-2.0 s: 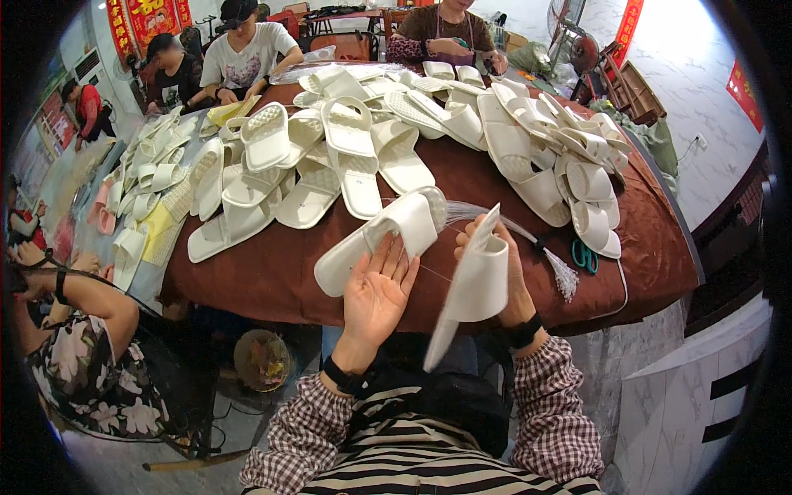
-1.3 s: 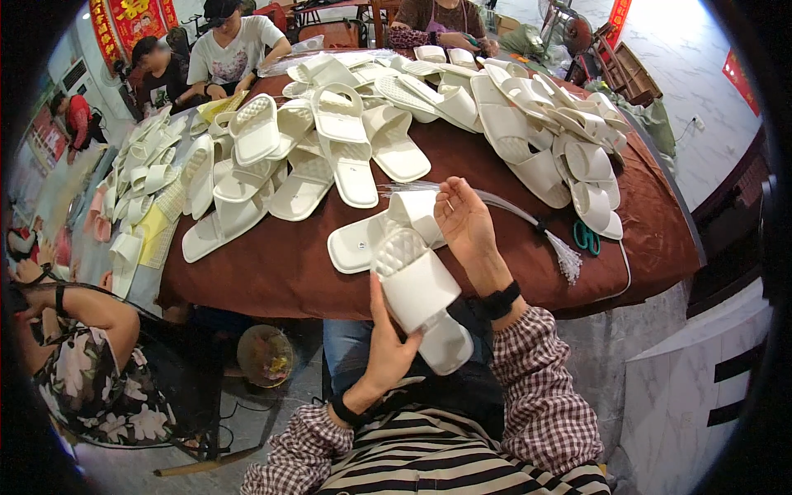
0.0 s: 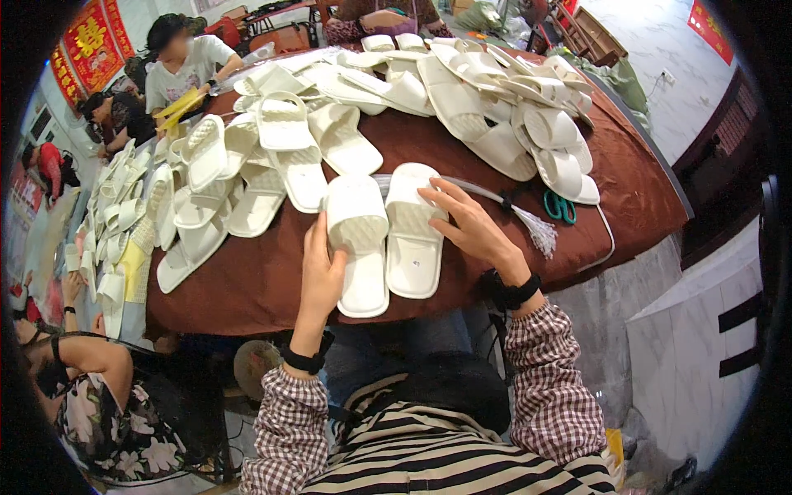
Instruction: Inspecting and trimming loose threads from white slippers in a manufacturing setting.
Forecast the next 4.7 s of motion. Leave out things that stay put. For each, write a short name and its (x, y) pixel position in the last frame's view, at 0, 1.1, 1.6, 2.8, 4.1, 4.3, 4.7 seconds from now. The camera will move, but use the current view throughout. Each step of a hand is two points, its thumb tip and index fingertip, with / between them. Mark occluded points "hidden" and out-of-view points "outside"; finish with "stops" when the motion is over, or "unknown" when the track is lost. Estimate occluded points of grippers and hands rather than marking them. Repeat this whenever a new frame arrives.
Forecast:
clear plastic tie: hidden (552, 239) (591, 268) (522, 334) (436, 349) (431, 355) (413, 350)
left hand: (338, 248)/(322, 211) (410, 294)/(402, 261) (415, 297)/(406, 257) (468, 349)/(474, 340) (414, 364)/(407, 361) (404, 370)/(395, 371) (379, 355)/(369, 354)
right hand: (435, 223)/(421, 190) (558, 239)/(560, 235) (630, 296)/(625, 293) (564, 315)/(568, 312) (560, 293)/(562, 270) (466, 344)/(470, 312) (444, 330)/(438, 317)

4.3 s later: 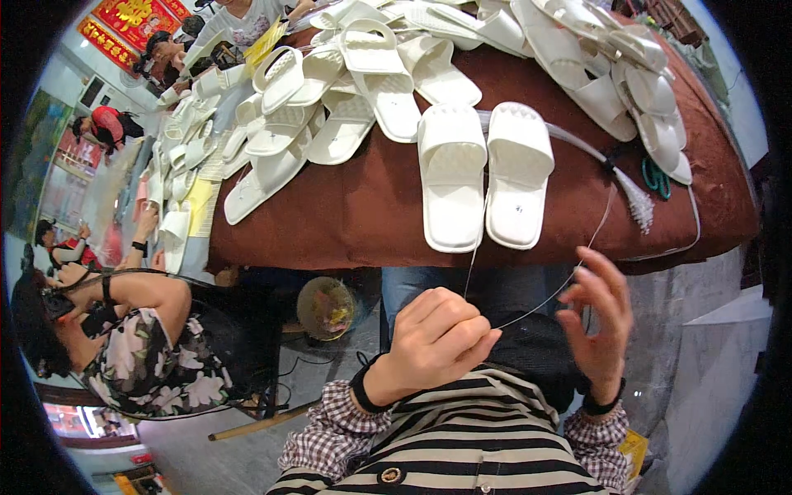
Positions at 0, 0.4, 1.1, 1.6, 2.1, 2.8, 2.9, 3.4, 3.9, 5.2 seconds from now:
clear plastic tie: (526, 316) (505, 307) (485, 214) (495, 189) (545, 97) (468, 108) (471, 112) (480, 123) (478, 110) (476, 107)
left hand: (492, 329)/(484, 329) (467, 307)/(458, 305) (460, 201)/(451, 202) (469, 178)/(457, 177) (479, 173)/(467, 174) (481, 168)/(475, 163) (478, 173)/(472, 168) (474, 178)/(475, 157) (474, 114)/(474, 106) (470, 107)/(472, 106)
right hand: (560, 310)/(573, 273) (540, 289)/(538, 273) (519, 216)/(516, 208) (552, 166)/(544, 147) (538, 107)/(533, 105) (473, 110)/(468, 110) (473, 110)/(473, 111) (484, 114)/(487, 113) (482, 113)/(483, 112) (481, 106)/(483, 101)

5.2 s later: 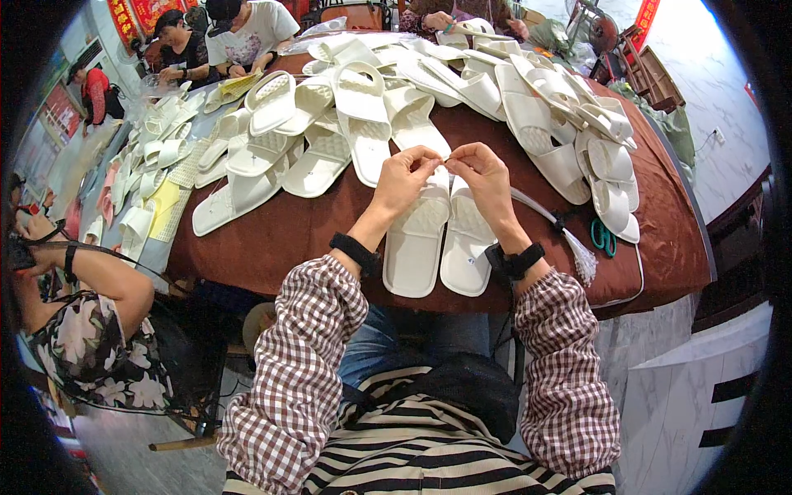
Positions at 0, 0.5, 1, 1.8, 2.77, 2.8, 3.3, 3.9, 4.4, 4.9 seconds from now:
white slipper: (468, 241) (468, 241) (468, 241) (468, 241) (468, 241) (468, 241) (468, 241) (472, 214) (446, 201) (343, 35)
white slipper: (416, 235) (416, 235) (416, 235) (416, 235) (416, 235) (416, 235) (416, 235) (392, 212) (360, 199) (299, 33)
clear plastic tie: (444, 163) (443, 163) (443, 163) (441, 165) (458, 154) (459, 152) (447, 179) (466, 226) hidden hidden
left hand: (439, 162)/(441, 162) (437, 166)/(441, 164) (436, 167)/(439, 165) (432, 165)/(434, 167) (451, 274)/(453, 233) (450, 280)/(451, 239) (476, 259)/(467, 225) (449, 262)/(438, 232) (421, 246)/(400, 209) (323, 42)/(311, 20)
right hand: (449, 163)/(452, 159) (445, 166)/(449, 161) (444, 167)/(448, 163) (444, 169)/(447, 164) (467, 154)/(466, 154) (468, 153)/(468, 152) (447, 179)/(455, 174) (470, 236)/(478, 219) (493, 240)/(498, 212) (471, 249)/(471, 233)

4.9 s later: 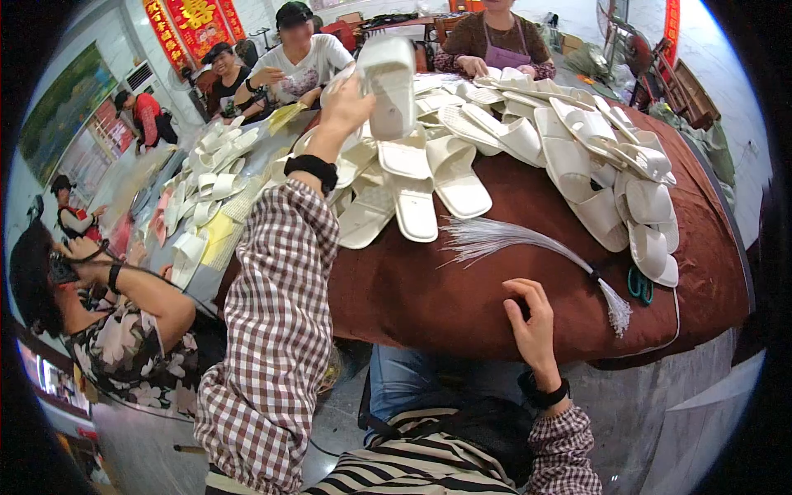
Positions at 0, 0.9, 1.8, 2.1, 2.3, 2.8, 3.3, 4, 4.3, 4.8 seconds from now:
white slipper: (579, 183) (579, 183) (586, 176) (586, 135) (563, 132) (492, 142) (554, 254) (552, 294) (541, 297) (541, 301)
white slipper: hidden hidden hidden (558, 171) (558, 176) (480, 215) (475, 261) (487, 273) (489, 271) (488, 279)
left hand: (370, 95)/(358, 72) (467, 289)/(472, 261) (469, 289)/(474, 261) (467, 290)/(472, 264) (470, 291)/(474, 263) (449, 281)/(433, 277) (455, 326)/(451, 285) (482, 333)/(485, 301) (491, 349)/(499, 313) (494, 376)/(523, 345)
right hand: (509, 301)/(510, 285) (607, 225)/(609, 214) (636, 186)/(627, 178) (644, 159)/(634, 149) (627, 152)/(614, 141) (632, 157)/(608, 155) (605, 190)/(592, 219) (567, 232)/(571, 252) (557, 247)/(566, 259) (643, 337)/(638, 330)

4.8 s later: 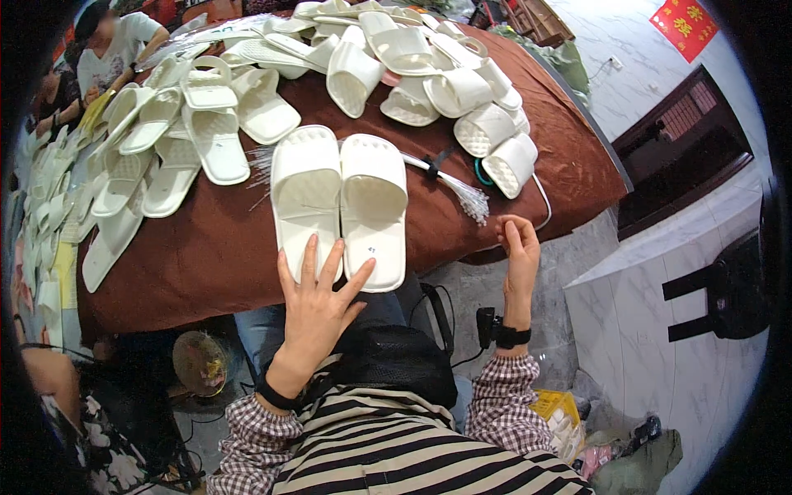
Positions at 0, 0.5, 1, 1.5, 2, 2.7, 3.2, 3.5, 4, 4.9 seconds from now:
clear plastic tie: hidden (482, 222) (544, 262) hidden hidden hidden (460, 328) (367, 350) (367, 367) (350, 243)
bundle of clear plastic ties: (431, 168) (431, 168) (431, 168) (431, 168) (439, 195) (403, 189) stops
left hand: (358, 307)/(373, 264) (365, 305)/(374, 265) (372, 294)/(374, 261) (368, 294)/(370, 261) (369, 295)/(373, 261) (407, 332)/(412, 293) (400, 345)/(400, 335) (336, 372)/(329, 372) (335, 382)/(327, 382) (325, 256)/(314, 252)
right hand: (509, 223)/(501, 217) (487, 225)/(486, 227) (576, 296)/(575, 284) (629, 297)/(626, 292) (470, 222)/(474, 214) (524, 303)/(494, 319) (578, 332)/(543, 350) (503, 268)/(496, 256) (399, 342)/(399, 331) (387, 243)/(384, 224)

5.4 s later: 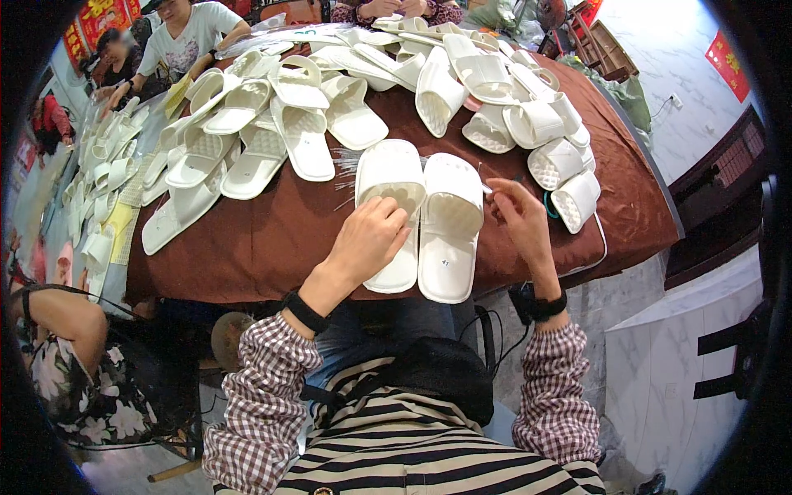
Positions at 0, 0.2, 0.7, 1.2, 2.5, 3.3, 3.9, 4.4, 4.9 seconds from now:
clear plastic tie: (480, 179) (470, 162) (435, 149) (380, 160) (402, 129) (401, 136) (400, 141) (400, 144) (410, 129)
left hand: (407, 231)/(397, 227) (407, 227)/(398, 224) (406, 223)/(396, 220) (406, 226)/(401, 220) (396, 140)/(401, 139) (395, 142)/(402, 143) (396, 141)/(400, 146) (396, 142)/(397, 147) (403, 183)/(403, 151)
right hand: (498, 197)/(492, 183) (481, 170)/(475, 159) (444, 138)/(442, 128) (383, 155)/(383, 159) (411, 128)/(411, 117) (410, 132)/(405, 129) (403, 140)/(402, 139) (402, 143)/(404, 144) (422, 124)/(420, 124)

